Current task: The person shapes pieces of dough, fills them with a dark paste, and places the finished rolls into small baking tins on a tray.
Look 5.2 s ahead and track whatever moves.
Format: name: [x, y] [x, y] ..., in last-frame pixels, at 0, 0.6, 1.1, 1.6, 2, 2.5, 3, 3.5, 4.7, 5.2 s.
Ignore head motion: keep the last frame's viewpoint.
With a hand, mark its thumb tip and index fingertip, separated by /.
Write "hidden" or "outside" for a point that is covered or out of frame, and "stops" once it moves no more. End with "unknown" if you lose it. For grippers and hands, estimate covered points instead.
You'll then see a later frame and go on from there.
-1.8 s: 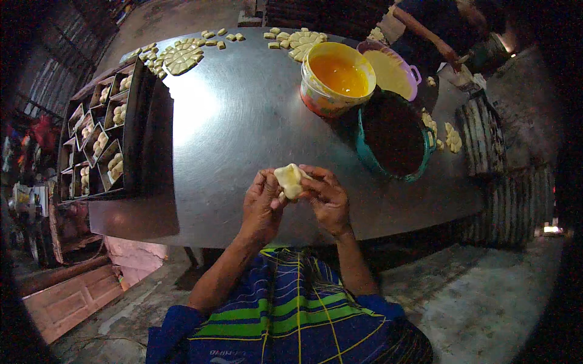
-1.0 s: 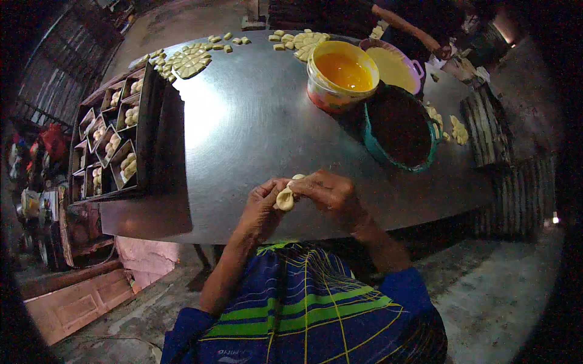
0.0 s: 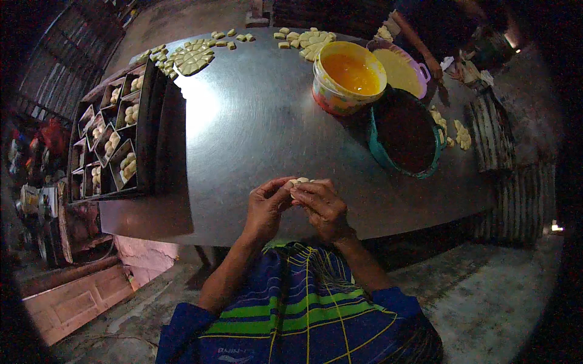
pale dough piece: [293, 185] [305, 190] [319, 189] [313, 192] [310, 193] [328, 172] [73, 189] hidden [80, 180] [80, 180]
cluster of shaped dough rolls: [302, 180] [302, 180] [302, 180] [302, 180] [290, 192] [308, 176] [65, 192] hidden [81, 179] [81, 179]
pale dough piece: [221, 43] [221, 43] [221, 43] [221, 43] [221, 43] [221, 43] [221, 43] [221, 43] [218, 58] [252, 130]
pale dough piece: [231, 45] [231, 45] [231, 45] [231, 45] [231, 45] [231, 45] [231, 45] [231, 45] [220, 60] [258, 134]
left hand: [288, 183]/[293, 180] [302, 195]/[302, 193] [317, 194]/[308, 153] [222, 204]/[214, 191] [198, 217]/[194, 211] [184, 223]/[180, 222] [198, 219]/[190, 218] [193, 223]/[186, 221] [177, 187]/[170, 185] [178, 182]/[171, 180]
right hand: [297, 202]/[295, 190] [309, 193]/[308, 192] [326, 187]/[324, 175] [314, 201]/[314, 195] [298, 202]/[303, 177] [313, 175]/[322, 173] [71, 194]/[74, 186] [85, 198]/[84, 191] [217, 65]/[221, 60] [243, 41]/[248, 35]

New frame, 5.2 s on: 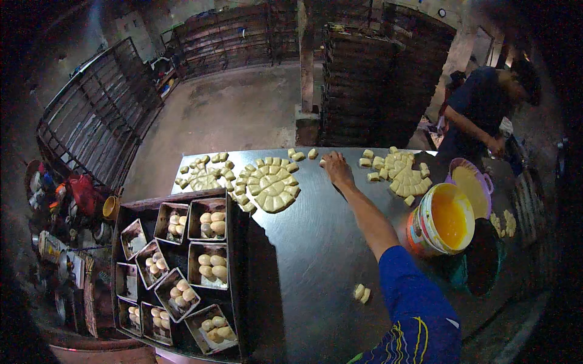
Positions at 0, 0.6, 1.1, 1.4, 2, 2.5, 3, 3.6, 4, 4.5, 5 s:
pair of dough pieces: [326, 163] [324, 287] stops
handful of dough pieces: [368, 168] [374, 172] [363, 160] [367, 156] [353, 163] [334, 262] stops
few small dough pieces: [301, 155] [301, 155] [301, 155] [301, 155] [301, 155] [301, 155] [301, 155] [301, 155] [288, 156] [354, 212] [360, 251]
left hand: [260, 328]/[251, 325] [258, 328]/[250, 325] [255, 329]/[247, 326] [259, 333]/[251, 330] [261, 353]/[253, 350] outside/[250, 362] [257, 363]/[254, 362] [260, 354]/[253, 352] [258, 343]/[249, 341] [265, 363]/[253, 360] [261, 362]/[248, 358]
right hand: [321, 166]/[325, 158] [362, 182]/[366, 171] [352, 162]/[361, 156] [364, 154]/[372, 147] [354, 165]/[357, 158] [346, 272]/[333, 251] [356, 271]/[353, 259] [317, 173]/[313, 156] [291, 157]/[290, 148] [360, 213]/[359, 206] [361, 251]/[366, 244]

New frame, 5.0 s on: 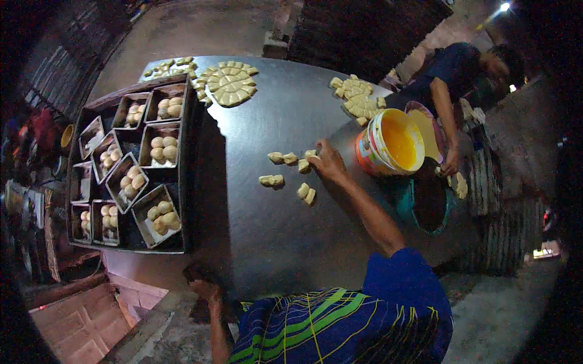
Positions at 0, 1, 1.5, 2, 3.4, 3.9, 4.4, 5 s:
pale dough piece: hidden [342, 91] [333, 88] [327, 100] [376, 277] [419, 251] [451, 227] [432, 226]
pale dough piece: hidden hidden [332, 95] [317, 112] [290, 212] stops
left hand: [207, 268]/[194, 264] [198, 263]/[191, 259] [202, 252]/[192, 250] [212, 262]/[203, 259] [334, 245]/[329, 236] [386, 275]/[383, 269] [363, 262]/[361, 259] [345, 264]/[343, 263]
right hand: [312, 156]/[317, 152] [319, 166]/[322, 159] [325, 83]/[329, 78] [329, 109]/[328, 106] [349, 271]/[347, 262] [358, 276]/[353, 270] [428, 226]/[426, 217] [413, 222]/[411, 217]

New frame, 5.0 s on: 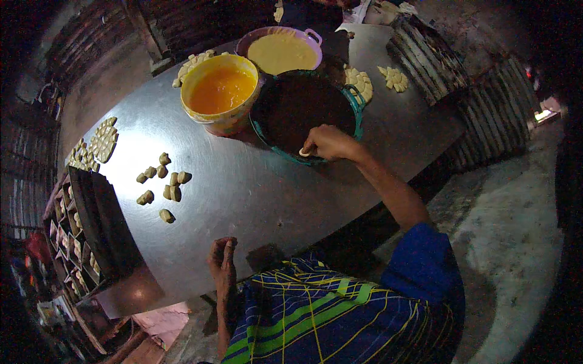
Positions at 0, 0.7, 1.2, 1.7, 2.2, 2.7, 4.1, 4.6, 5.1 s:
pale dough piece: [305, 152] [311, 156] [246, 220] [222, 237] [215, 251] [200, 252] [210, 244] [213, 248] [221, 229]
left hand: [229, 243]/[232, 242] [227, 239]/[230, 239] [238, 232]/[255, 226] [210, 238]/[218, 232] [217, 252]/[215, 245] [197, 241]/[205, 235] [207, 248]/[211, 244] [210, 249]/[198, 235] [170, 216]/[163, 216]
right hand: [309, 154]/[305, 149] [320, 156]/[309, 155] [257, 225]/[248, 194] [245, 237]/[238, 218] [230, 248]/[222, 239] [217, 250]/[202, 241] [214, 244]/[208, 235] [219, 245]/[219, 240] [228, 236]/[220, 230]

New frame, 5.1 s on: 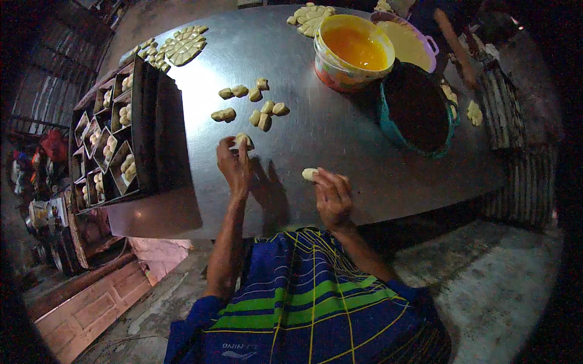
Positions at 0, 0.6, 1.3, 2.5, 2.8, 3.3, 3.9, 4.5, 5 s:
pale dough piece: [242, 141] [289, 160] hidden [383, 59] [386, 55] [400, 88] [327, 170] [306, 194] [292, 173]
left hand: [250, 143]/[239, 140] [282, 166]/[280, 158] [383, 199]/[377, 182] [274, 176]/[276, 177] [278, 172]/[281, 173] [356, 151]/[361, 150] [310, 177]/[312, 177] [295, 191]/[298, 184] [283, 176]/[287, 170]
right hand: [316, 185]/[314, 175] [291, 164]/[294, 155] [363, 194]/[346, 184] [388, 59]/[379, 57] [391, 56]/[381, 52] [414, 96]/[402, 68] [342, 177]/[344, 152] [315, 191]/[312, 179] [295, 194]/[290, 176]

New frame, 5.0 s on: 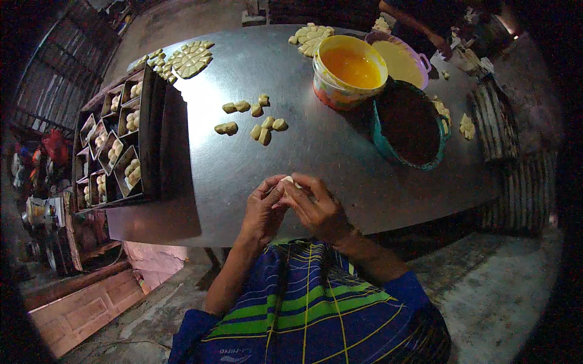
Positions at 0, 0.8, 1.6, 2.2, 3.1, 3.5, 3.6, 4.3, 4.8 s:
pale dough piece: [256, 132] [256, 132] [256, 132] [256, 132] [276, 161] [316, 114] [324, 104] [368, 56] [353, 79]
pale dough piece: [289, 182] [295, 182] [306, 193] [302, 197] hidden hidden hidden [306, 194] [306, 194]
left hand: [280, 185]/[284, 180] [289, 183]/[294, 177] [300, 195]/[294, 184] [260, 175]/[256, 172] [269, 162]/[270, 159] [319, 177]/[315, 168] [333, 186]/[328, 179] [282, 168]/[286, 169] [294, 168]/[302, 166]
right hand: [291, 202]/[287, 184] [300, 200]/[295, 187] [307, 194]/[308, 190] [305, 205]/[303, 197] [281, 169]/[283, 158] [312, 183]/[299, 186] [312, 190]/[305, 192] [374, 66]/[373, 66] [355, 80]/[342, 72]

